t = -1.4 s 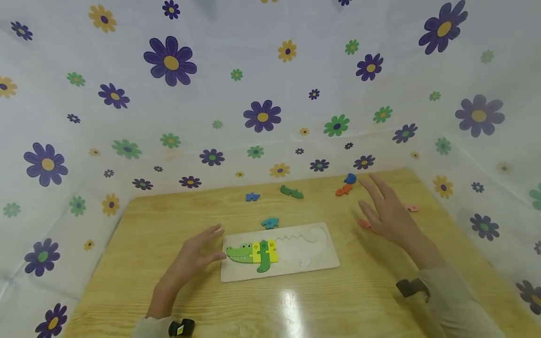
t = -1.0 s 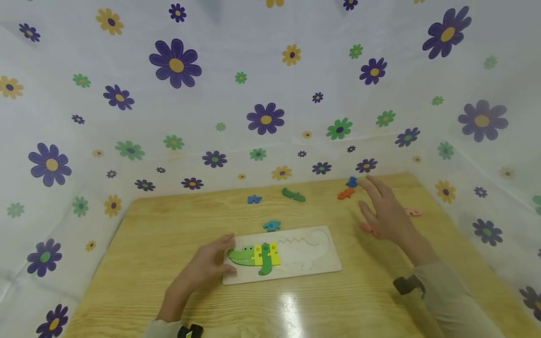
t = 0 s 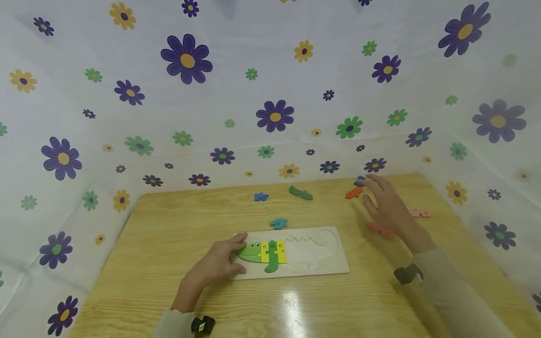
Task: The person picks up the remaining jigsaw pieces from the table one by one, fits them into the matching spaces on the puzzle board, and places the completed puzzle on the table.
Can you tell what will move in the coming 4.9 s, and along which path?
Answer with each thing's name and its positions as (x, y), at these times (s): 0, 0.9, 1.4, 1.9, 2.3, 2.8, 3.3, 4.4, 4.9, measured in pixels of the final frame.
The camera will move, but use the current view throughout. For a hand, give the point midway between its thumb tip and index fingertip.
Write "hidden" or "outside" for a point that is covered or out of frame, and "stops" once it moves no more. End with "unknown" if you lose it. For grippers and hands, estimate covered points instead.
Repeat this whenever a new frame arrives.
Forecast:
right hand: (360, 189) (355, 191) (355, 190) (355, 191) (352, 191) (349, 192) (350, 196) (345, 201) (347, 202)

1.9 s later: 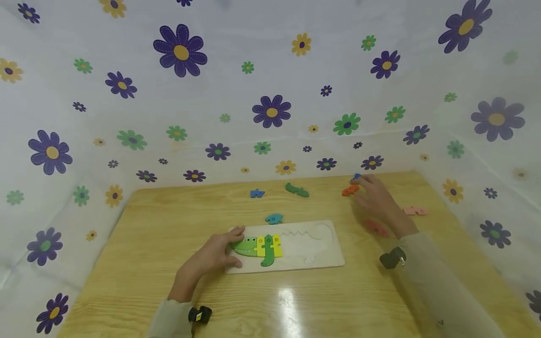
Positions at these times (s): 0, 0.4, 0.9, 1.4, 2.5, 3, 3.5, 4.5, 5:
right hand: (352, 189) (348, 189) (346, 190) (347, 194) (342, 198) (344, 200) stops

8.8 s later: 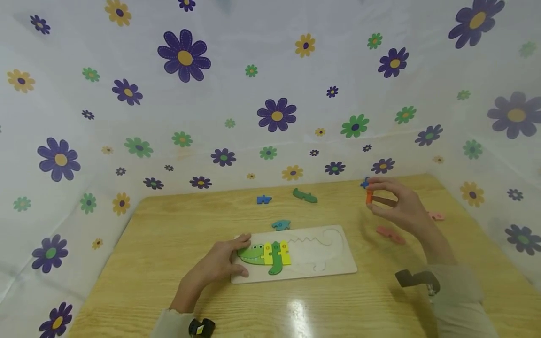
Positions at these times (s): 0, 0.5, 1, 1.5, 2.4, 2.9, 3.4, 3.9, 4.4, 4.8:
orange jigsaw piece: (369, 197) (368, 198) (369, 199) (369, 200) (363, 199) (358, 201) (355, 204) (351, 206) (348, 207) (342, 209)
right hand: (366, 199) (366, 200) (367, 201) (366, 203) (360, 203) (357, 205) (354, 209) (350, 212) (347, 214) (341, 216)

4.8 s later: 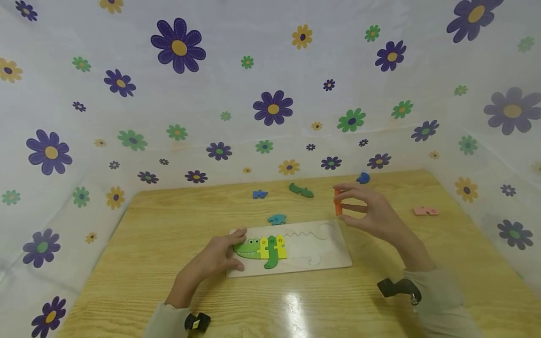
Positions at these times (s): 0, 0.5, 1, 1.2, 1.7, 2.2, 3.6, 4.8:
orange jigsaw piece: (338, 204) (336, 205) (333, 208) (332, 208) (330, 208) (326, 210) (315, 218) (312, 219)
right hand: (338, 210) (335, 211) (333, 213) (331, 214) (330, 214) (325, 217) (314, 224) (313, 226)

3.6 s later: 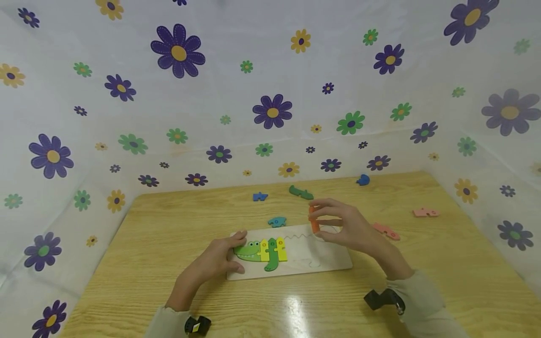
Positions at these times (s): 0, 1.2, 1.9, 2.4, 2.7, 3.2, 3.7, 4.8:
orange jigsaw piece: (314, 221) (312, 222) (311, 222) (307, 224) (305, 225) (301, 229) (299, 232) (293, 239)
right hand: (314, 226) (313, 229) (311, 230) (309, 231) (306, 232) (302, 235) (301, 239) (294, 245)

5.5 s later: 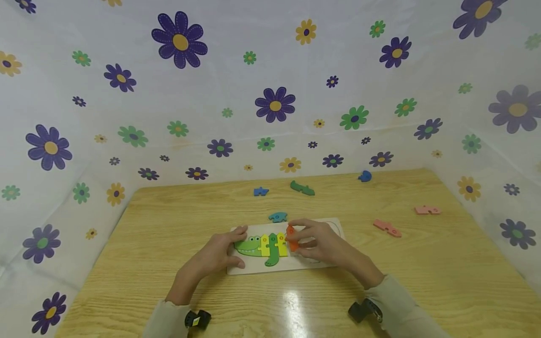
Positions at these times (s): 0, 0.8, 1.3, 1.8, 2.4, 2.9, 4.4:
right hand: (292, 245) (291, 248) (290, 247) (290, 248) (291, 245) (292, 246) (325, 207)

